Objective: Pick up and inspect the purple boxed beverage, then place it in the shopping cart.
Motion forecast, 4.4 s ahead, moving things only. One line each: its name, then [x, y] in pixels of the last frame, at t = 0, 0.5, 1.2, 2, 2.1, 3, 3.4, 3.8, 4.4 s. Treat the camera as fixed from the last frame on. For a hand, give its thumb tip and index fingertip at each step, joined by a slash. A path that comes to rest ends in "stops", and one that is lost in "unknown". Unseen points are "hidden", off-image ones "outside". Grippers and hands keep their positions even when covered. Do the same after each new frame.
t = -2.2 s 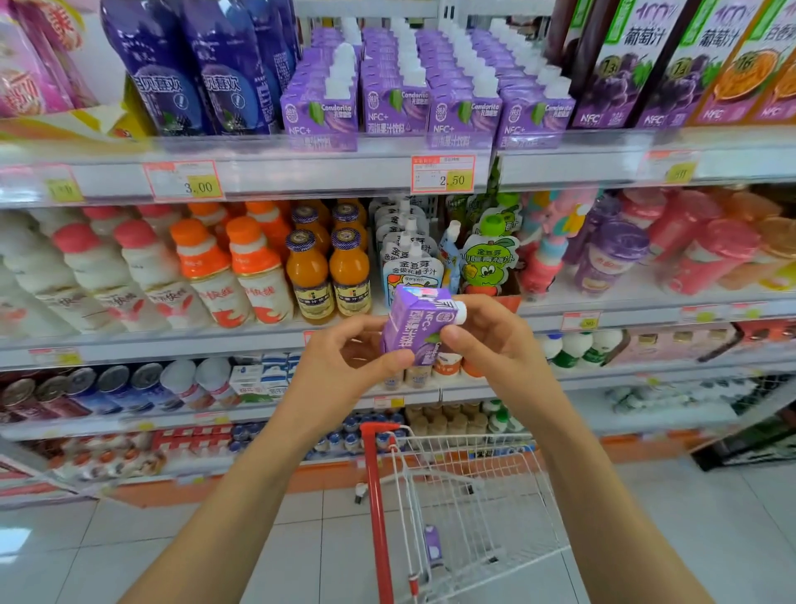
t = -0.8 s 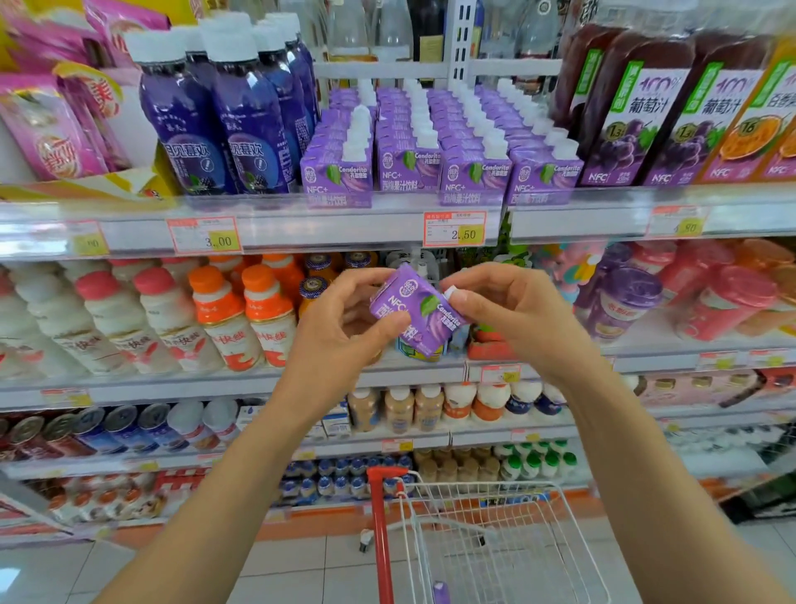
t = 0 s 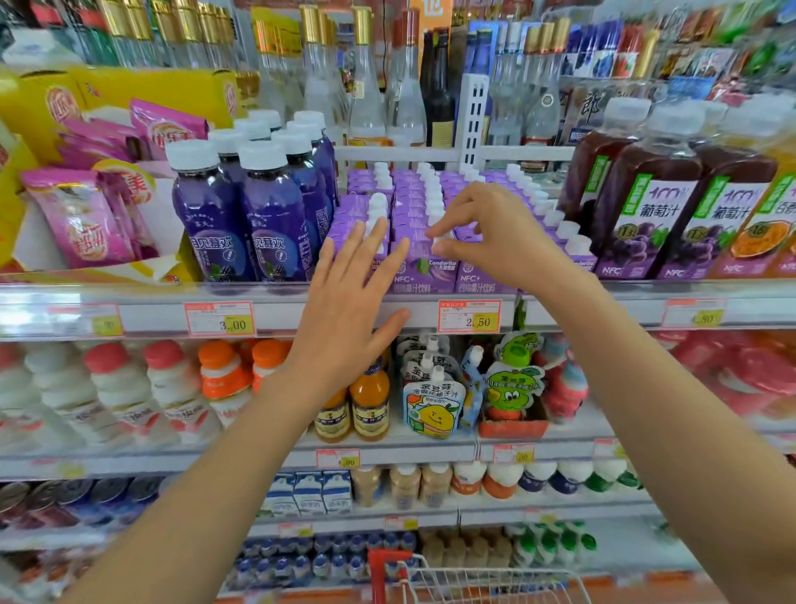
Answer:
purple juice carton with white cap: hidden [418, 233] [446, 208] [442, 493] [450, 496] [440, 517] [444, 502] [446, 500] [455, 348]
left hand: [407, 303]/[400, 236] [403, 299]/[406, 239] [408, 274]/[388, 227] [409, 458]/[433, 482] [433, 486]/[442, 469] [420, 508]/[430, 523] [430, 520]/[422, 476] [420, 456]/[437, 476] [420, 365]/[410, 315]
right hand: [430, 244]/[426, 232] [422, 227]/[438, 230] [472, 162]/[478, 190] [474, 499]/[468, 470] [484, 487]/[475, 472] [466, 496]/[449, 475] [488, 473]/[451, 477] [481, 503]/[468, 472] [489, 327]/[483, 318]

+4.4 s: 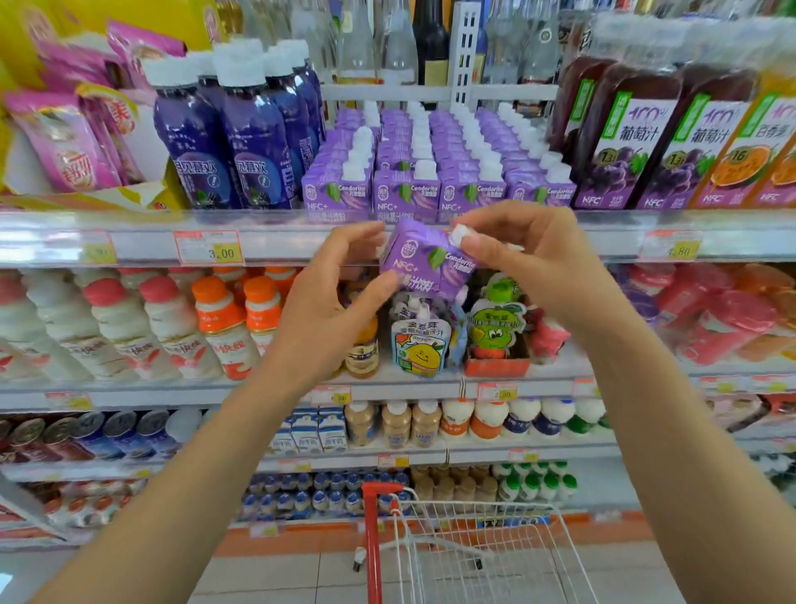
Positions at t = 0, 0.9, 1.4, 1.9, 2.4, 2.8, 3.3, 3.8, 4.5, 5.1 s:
purple juice carton with white cap: [428, 260] [403, 156] hidden hidden hidden hidden hidden hidden hidden hidden
purple juice carton with white cap: hidden hidden [404, 158] [431, 185] [438, 338] [424, 402] [432, 395] [417, 375] [424, 106] [400, 150]
left hand: [394, 275]/[387, 231] [400, 214]/[389, 159] [397, 213]/[389, 165] [407, 185]/[391, 150] [436, 350]/[422, 298] [421, 376]/[426, 386] [422, 420]/[422, 366] [415, 375]/[412, 335] [388, 226]/[375, 168] [387, 207]/[376, 166]
right hand: [460, 237]/[455, 230] [416, 138]/[417, 141] [413, 146]/[422, 149] [462, 147]/[455, 165] [481, 310]/[460, 327] [445, 393]/[434, 357] [466, 385]/[450, 359] [459, 372]/[451, 327] [437, 96]/[437, 78] [408, 141]/[402, 142]

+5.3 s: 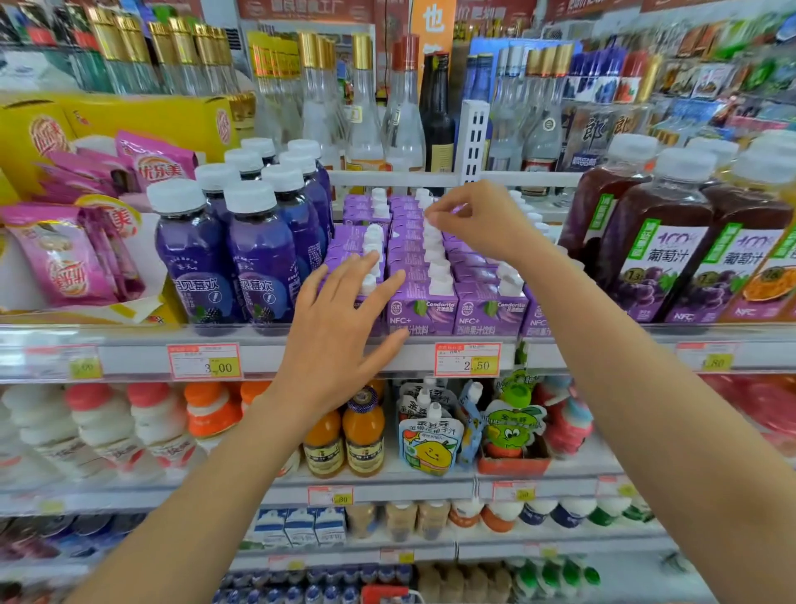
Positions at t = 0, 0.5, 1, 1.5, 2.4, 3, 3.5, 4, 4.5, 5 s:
purple juice carton with white cap: hidden [414, 235] [457, 282] [450, 450] [465, 596] [445, 564] [432, 540] [451, 508] [448, 445] [458, 248]
left hand: [401, 322]/[393, 273] [402, 323]/[393, 274] [435, 307]/[412, 259] [424, 422]/[432, 447] outside/[437, 536] [405, 532]/[440, 569] [440, 559]/[419, 517] [444, 520]/[447, 485] [425, 462]/[429, 418] [417, 354]/[400, 268]
right hand: [430, 213]/[427, 219] [425, 213]/[431, 219] [496, 238]/[485, 265] [488, 485]/[468, 419] [496, 577]/[476, 569] [467, 602]/[470, 533] [512, 522]/[470, 496] [495, 477]/[476, 449] [496, 413]/[465, 421] [498, 222]/[494, 215]

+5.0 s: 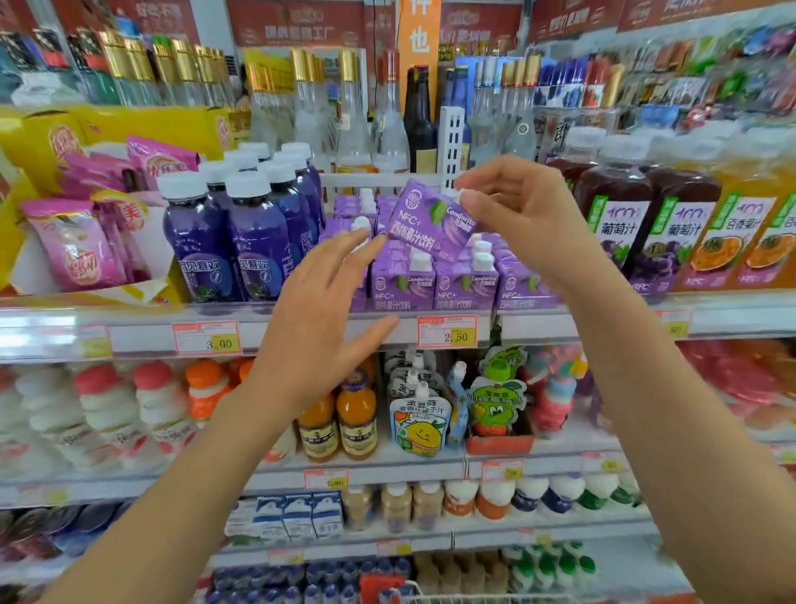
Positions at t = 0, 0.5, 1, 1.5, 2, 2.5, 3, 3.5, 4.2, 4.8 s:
purple juice carton with white cap: [430, 222] [399, 212] hidden hidden hidden hidden hidden hidden hidden hidden
purple juice carton with white cap: hidden hidden [389, 189] [396, 172] [401, 290] [369, 593] outside outside outside hidden
left hand: [396, 312]/[379, 240] [387, 297]/[373, 251] [386, 291]/[375, 246] [381, 281]/[377, 247] [371, 266]/[392, 300] [371, 489]/[397, 514] outside outside outside [382, 353]/[378, 290]
right hand: [463, 197]/[458, 191] [412, 194]/[406, 192] [404, 197]/[405, 201] [413, 159]/[415, 168] [433, 273]/[431, 273] [418, 540]/[410, 525] outside outside [435, 589]/[431, 573] [438, 325]/[455, 274]

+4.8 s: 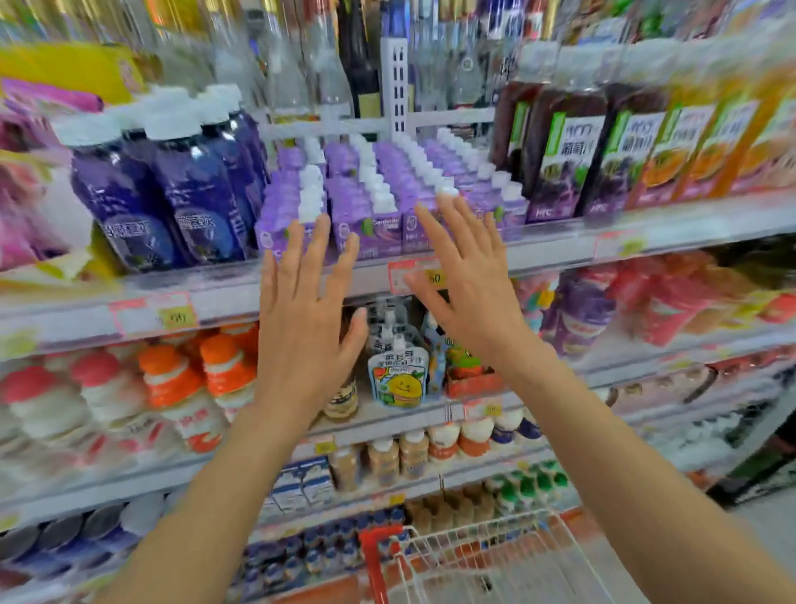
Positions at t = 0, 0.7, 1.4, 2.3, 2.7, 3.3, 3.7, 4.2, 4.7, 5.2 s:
purple juice carton with white cap: hidden [352, 140] [353, 95] [433, 289] [449, 332] [445, 363] [440, 320] [388, 125] [348, 155] hidden
left hand: [357, 303]/[345, 236] [355, 221]/[344, 188] [348, 213]/[344, 189] [437, 320]/[418, 285] [454, 338]/[442, 325] [435, 383]/[439, 337] [429, 319]/[421, 287] [366, 189]/[333, 140] [349, 222]/[338, 204] [348, 219]/[339, 201]
right hand: [412, 266]/[423, 211] [368, 129]/[362, 119] [377, 72]/[376, 80] [480, 267]/[461, 275] [468, 334]/[454, 315] [485, 329]/[452, 346] [480, 306]/[466, 287] [414, 87]/[406, 86] [354, 133]/[356, 134] [351, 144]/[365, 145]

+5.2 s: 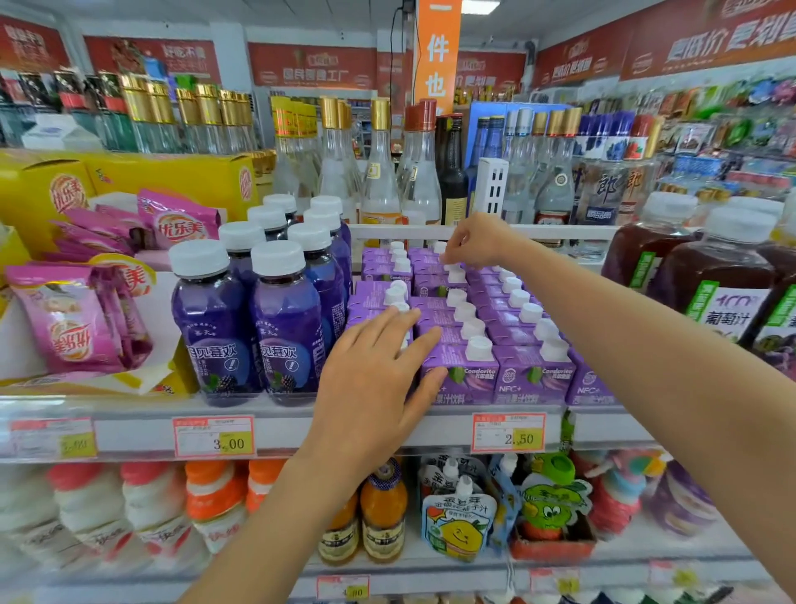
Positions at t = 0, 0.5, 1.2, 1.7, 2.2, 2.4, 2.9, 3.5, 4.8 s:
purple juice carton with white cap: [429, 258] [450, 225] [516, 423] [522, 432] [550, 501] [538, 505] [526, 455] [479, 224] [428, 258]
left hand: [435, 361]/[425, 331] [440, 360]/[430, 330] [488, 387]/[491, 404] [534, 466]/[491, 413] [540, 482]/[526, 456] [503, 435]/[538, 491] [536, 462]/[506, 383] [453, 360]/[431, 311] [443, 366]/[431, 328]
right hand: [439, 258]/[452, 259] [477, 203]/[475, 213] [568, 447]/[546, 395] [574, 481]/[560, 395] [582, 471]/[565, 432] [564, 505]/[557, 446] [598, 462]/[570, 433] [507, 202]/[507, 203] [433, 255]/[451, 250]

